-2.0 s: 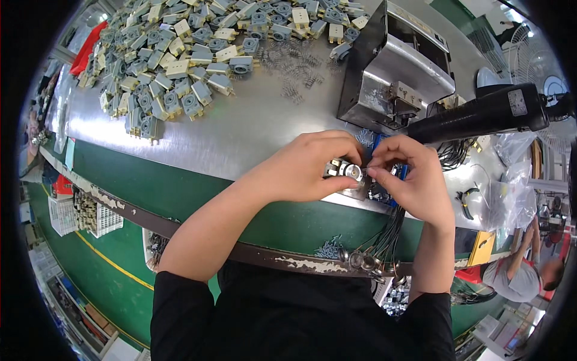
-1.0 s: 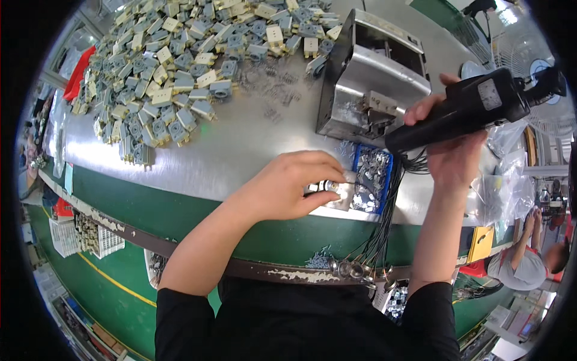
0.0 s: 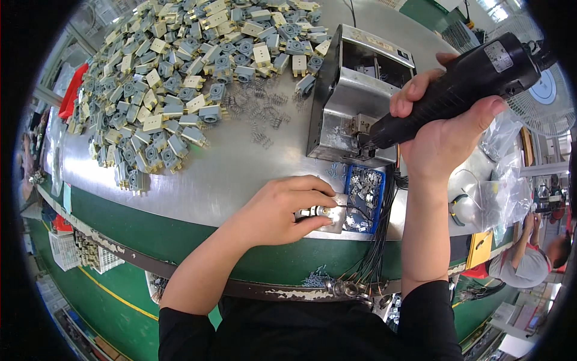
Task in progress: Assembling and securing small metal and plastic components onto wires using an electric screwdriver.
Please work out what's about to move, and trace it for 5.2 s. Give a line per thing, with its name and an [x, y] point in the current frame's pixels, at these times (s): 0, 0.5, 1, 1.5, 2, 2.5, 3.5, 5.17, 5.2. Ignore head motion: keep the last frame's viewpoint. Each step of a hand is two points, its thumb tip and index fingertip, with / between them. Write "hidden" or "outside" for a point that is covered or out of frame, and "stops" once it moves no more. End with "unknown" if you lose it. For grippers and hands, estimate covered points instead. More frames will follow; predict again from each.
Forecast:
black electric screwdriver: [455, 90] [453, 136] [433, 173] [430, 189] [430, 205] [468, 108] [458, 100] [436, 144] [433, 143]
right hand: [516, 114]/[433, 48] [529, 164]/[420, 67] [485, 222]/[394, 101] [483, 254]/[393, 129] [474, 268]/[397, 133] [532, 146]/[456, 52] [523, 128]/[438, 50] [507, 207]/[376, 71] [504, 203]/[375, 73]

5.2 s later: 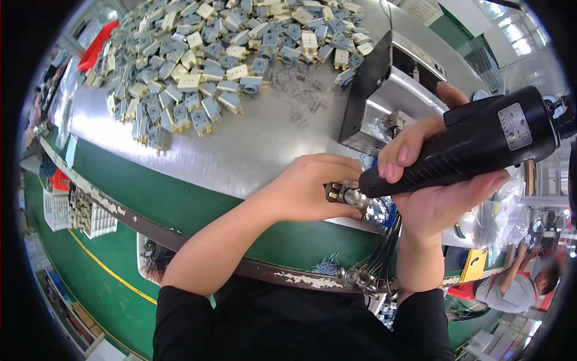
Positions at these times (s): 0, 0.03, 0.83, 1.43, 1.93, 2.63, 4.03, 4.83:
black electric screwdriver: [464, 144] [461, 144] [433, 167] [431, 174] [456, 135] [477, 138] stops
thermostat assembly with metal cap and wire: [344, 193] [346, 195] [345, 194] [344, 194] [347, 212] [347, 201] [358, 280] hidden
left hand: [356, 204]/[360, 185] [355, 207]/[359, 186] [354, 210]/[355, 186] [353, 211]/[355, 187] [351, 222]/[359, 204] [348, 211]/[347, 193] [357, 289]/[371, 275] [359, 246]/[366, 215]
right hand: [524, 184]/[427, 75] [521, 182]/[426, 77] [492, 222]/[411, 110] [490, 231]/[413, 110] [476, 160]/[453, 101] [356, 216]/[366, 193] [399, 227]/[400, 238] [373, 215]/[380, 208]

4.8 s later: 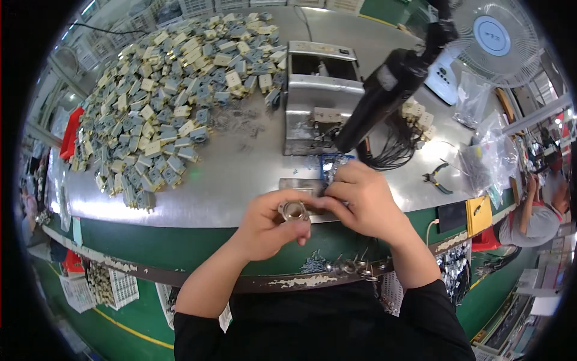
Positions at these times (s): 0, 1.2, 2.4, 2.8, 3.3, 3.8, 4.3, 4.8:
round metal cap with black wire: [294, 212] [318, 209] [306, 216] [307, 201] [304, 210] [304, 200] [321, 205] [330, 204]
left hand: [308, 233]/[313, 206] [313, 213]/[326, 201] [315, 229]/[298, 216] [294, 201]/[296, 195] [301, 204]/[317, 206] [308, 208]/[308, 193] [278, 190]/[274, 169] [209, 149]/[204, 134]
right hand: [327, 204]/[331, 196] [334, 203]/[332, 198] [320, 212]/[329, 211] [320, 210]/[316, 196] [329, 206]/[318, 196] [325, 212]/[312, 192] [335, 215]/[330, 187] [346, 196]/[346, 188]

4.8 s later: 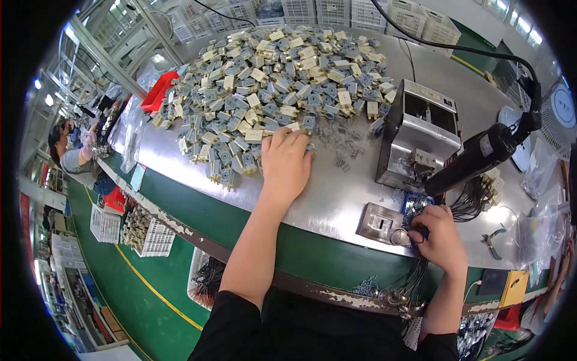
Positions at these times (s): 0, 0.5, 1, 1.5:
round metal cap with black wire: [400, 237] [406, 236] [415, 232] [446, 237]
grey and cream plastic switch housing: [299, 144] [299, 145] [346, 175] [371, 201]
left hand: [309, 153]/[309, 139] [311, 153]/[310, 141] [333, 155]/[350, 150] [372, 202]/[382, 185]
right hand: [416, 235]/[419, 227] [416, 235]/[417, 230] [419, 230]/[421, 225] [432, 215]/[435, 206]

